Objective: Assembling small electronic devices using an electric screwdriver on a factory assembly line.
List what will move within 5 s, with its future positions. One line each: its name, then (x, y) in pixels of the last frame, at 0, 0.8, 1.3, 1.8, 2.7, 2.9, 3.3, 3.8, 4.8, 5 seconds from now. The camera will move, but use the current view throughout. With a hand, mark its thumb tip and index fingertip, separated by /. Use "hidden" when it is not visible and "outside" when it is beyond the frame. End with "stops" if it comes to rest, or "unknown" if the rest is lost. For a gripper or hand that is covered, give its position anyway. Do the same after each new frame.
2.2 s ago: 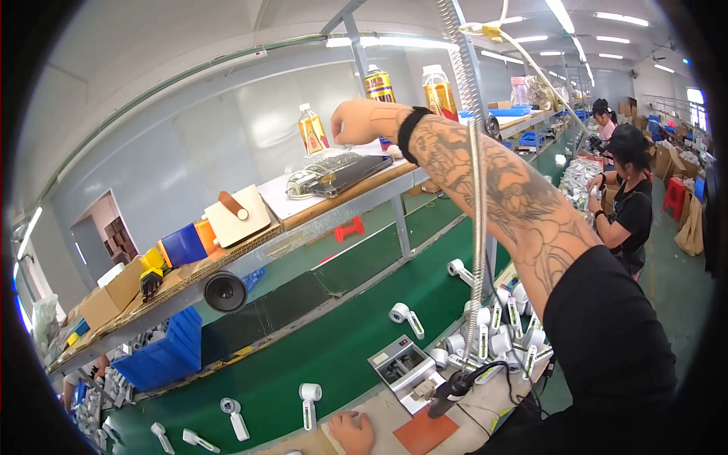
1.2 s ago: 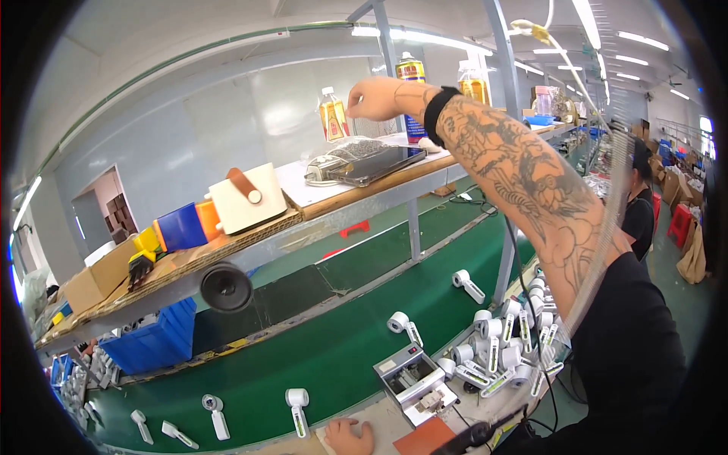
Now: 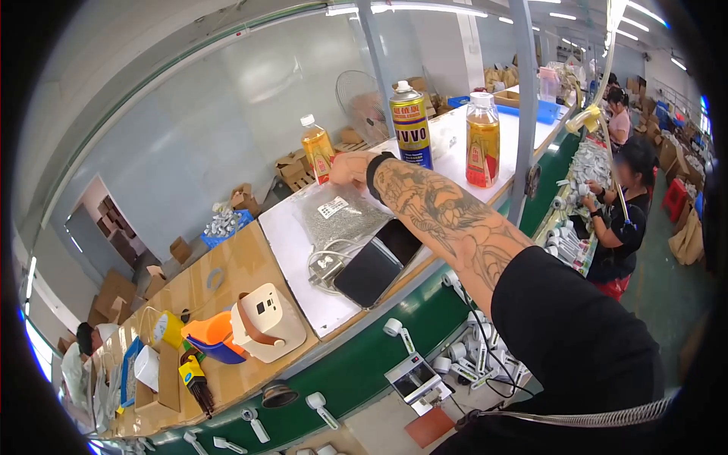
clear plastic bag of screws: (339, 213) (328, 216) (288, 166) (357, 320) (426, 436) (424, 429) (418, 416) stops
left hand: outside outside outside (393, 453)/(383, 430) (422, 430)/(417, 421) (419, 419)/(416, 411) (414, 406)/(413, 400) (411, 398)/(411, 393) (395, 403)/(406, 398) (393, 406)/(404, 399)
right hand: (334, 188)/(350, 190) (305, 179)/(315, 178) (254, 85)/(269, 99) unknown

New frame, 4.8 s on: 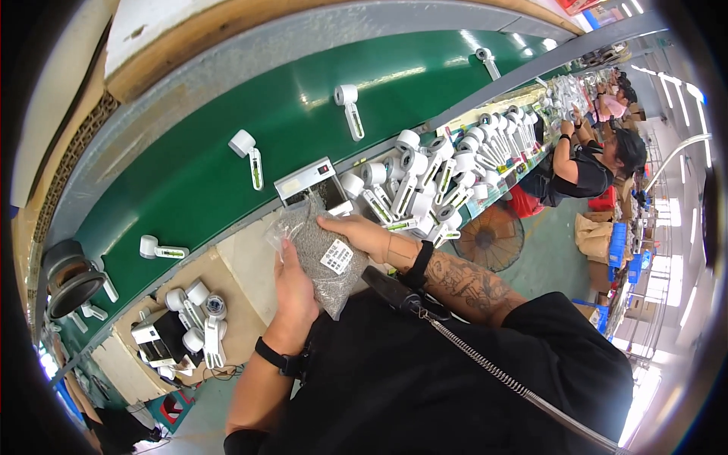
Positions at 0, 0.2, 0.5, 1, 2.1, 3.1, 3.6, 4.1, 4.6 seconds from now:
clear plastic bag of screws: (324, 253) (319, 257) (306, 251) (319, 245) (315, 247) (322, 277) (675, 158) outside outside
left hand: (290, 241)/(306, 231) (288, 244)/(303, 232) (284, 245)/(301, 230) (289, 242)/(304, 232) (288, 237)/(307, 227) (283, 255)/(303, 243) unknown
right hand: (323, 222)/(316, 235) (322, 224)/(319, 238) (318, 272)/(349, 268) (393, 427)/(441, 379) (313, 218)/(327, 213) (326, 263)/(349, 273) unknown

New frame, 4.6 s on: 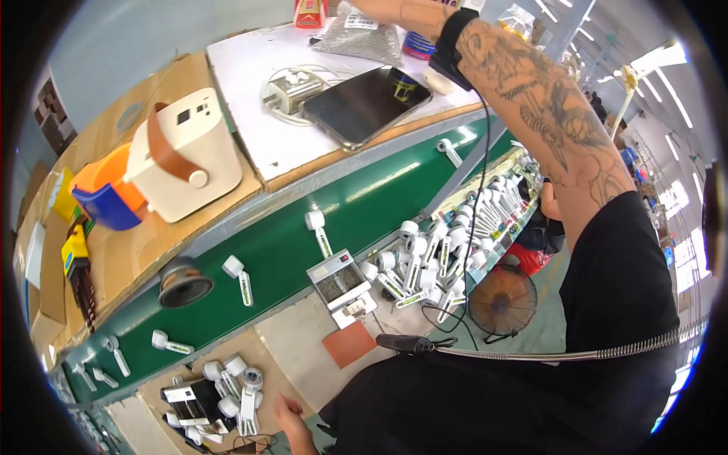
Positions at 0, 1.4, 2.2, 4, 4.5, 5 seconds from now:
clear plastic bag of screws: (362, 38) (393, 28) (366, 31) hidden hidden hidden
left hand: (281, 396)/(296, 406) (284, 404)/(291, 409) (282, 398)/(288, 403) (385, 368)/(385, 360) (376, 399)/(376, 391) (380, 397)/(381, 403)
right hand: outside (365, 3)/(380, 2) outside/(364, 11) unknown

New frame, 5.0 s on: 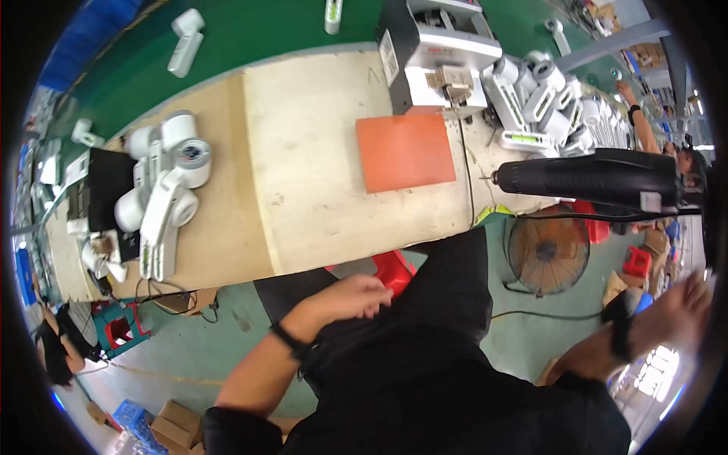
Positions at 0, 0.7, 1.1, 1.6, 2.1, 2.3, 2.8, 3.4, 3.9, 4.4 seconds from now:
black electric screwdriver: (586, 180) (605, 96) (601, 142) (606, 241) (613, 236) (607, 226) (604, 242) (597, 259) (599, 292) (611, 189)
white handheld fan body: (187, 41) (187, 41) (187, 41) (187, 41) (160, 43) (194, 29) outside (296, 52) (301, 76) (243, 119)
white handheld fan body: (333, 14) (333, 14) (333, 14) (333, 14) (333, 14) (333, 14) (291, 1) (317, 73) (324, 93) (265, 121)
left hand: (397, 290)/(391, 302) (404, 269)/(399, 259) (380, 272)/(373, 264) (266, 222)/(280, 201) (175, 55)/(161, 62) (203, 33)/(190, 42) (304, 8)/(274, 16) (325, 105)/(297, 80) (329, 127)/(297, 102) (276, 160)/(235, 140)

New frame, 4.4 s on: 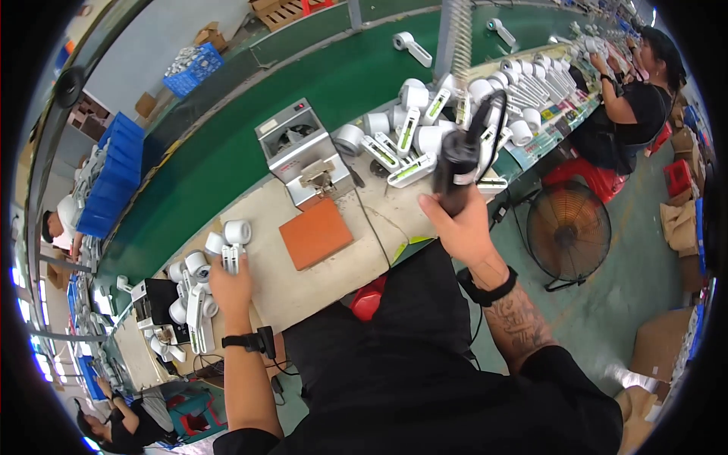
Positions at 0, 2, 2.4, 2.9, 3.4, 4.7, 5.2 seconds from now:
black electric screwdriver: (457, 171) (400, 188) stops
white handheld fan body: (235, 242) (218, 249) stops
orange rubber pad: (315, 233) (264, 308) (256, 307) (250, 302) (225, 300) stops
round black magnet: (379, 168) (302, 222) (295, 272) (291, 291) (341, 210) (293, 202) (306, 184)
grey screw feeder machine: (303, 154) (303, 154) (303, 154) (303, 154) (303, 154) (249, 164) (241, 168)
left hand: (247, 263)/(223, 257) (278, 333)/(256, 308) (272, 333)/(250, 306) (265, 327)/(244, 303) (265, 200)/(246, 163) (237, 160)/(222, 119) (226, 165)/(216, 124)
right hand: (425, 206)/(436, 182) (301, 240)/(297, 233) (303, 283)/(294, 277) (306, 301)/(291, 292) (342, 226)/(336, 221) (301, 213)/(297, 210) (308, 202)/(306, 196)

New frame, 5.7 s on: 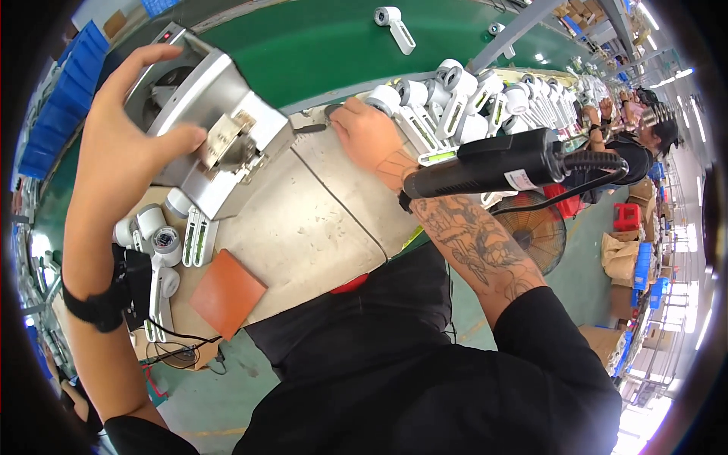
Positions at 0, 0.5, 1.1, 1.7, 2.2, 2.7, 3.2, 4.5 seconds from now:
round black magnet: (334, 111) (344, 144) (363, 151) (328, 115) (344, 146) (406, 87) (336, 112) (319, 129)
grey screw feeder machine: (210, 125) (198, 196) (230, 223) (277, 209) (316, 220) (331, 185) stops
left hand: (186, 133)/(181, 58) (178, 229)/(162, 157) (220, 261)/(206, 199) (271, 248)/(273, 192) (303, 262)/(310, 215) (323, 216)/(334, 167) (302, 126)/(308, 106) (327, 131)/(323, 117)
right hand: (340, 126)/(340, 123) (355, 153)/(355, 149) (372, 168)/(371, 163) (342, 128)/(341, 125) (354, 176)/(344, 174) (434, 91)/(426, 90) (373, 115)/(366, 118) (340, 145)/(337, 122)

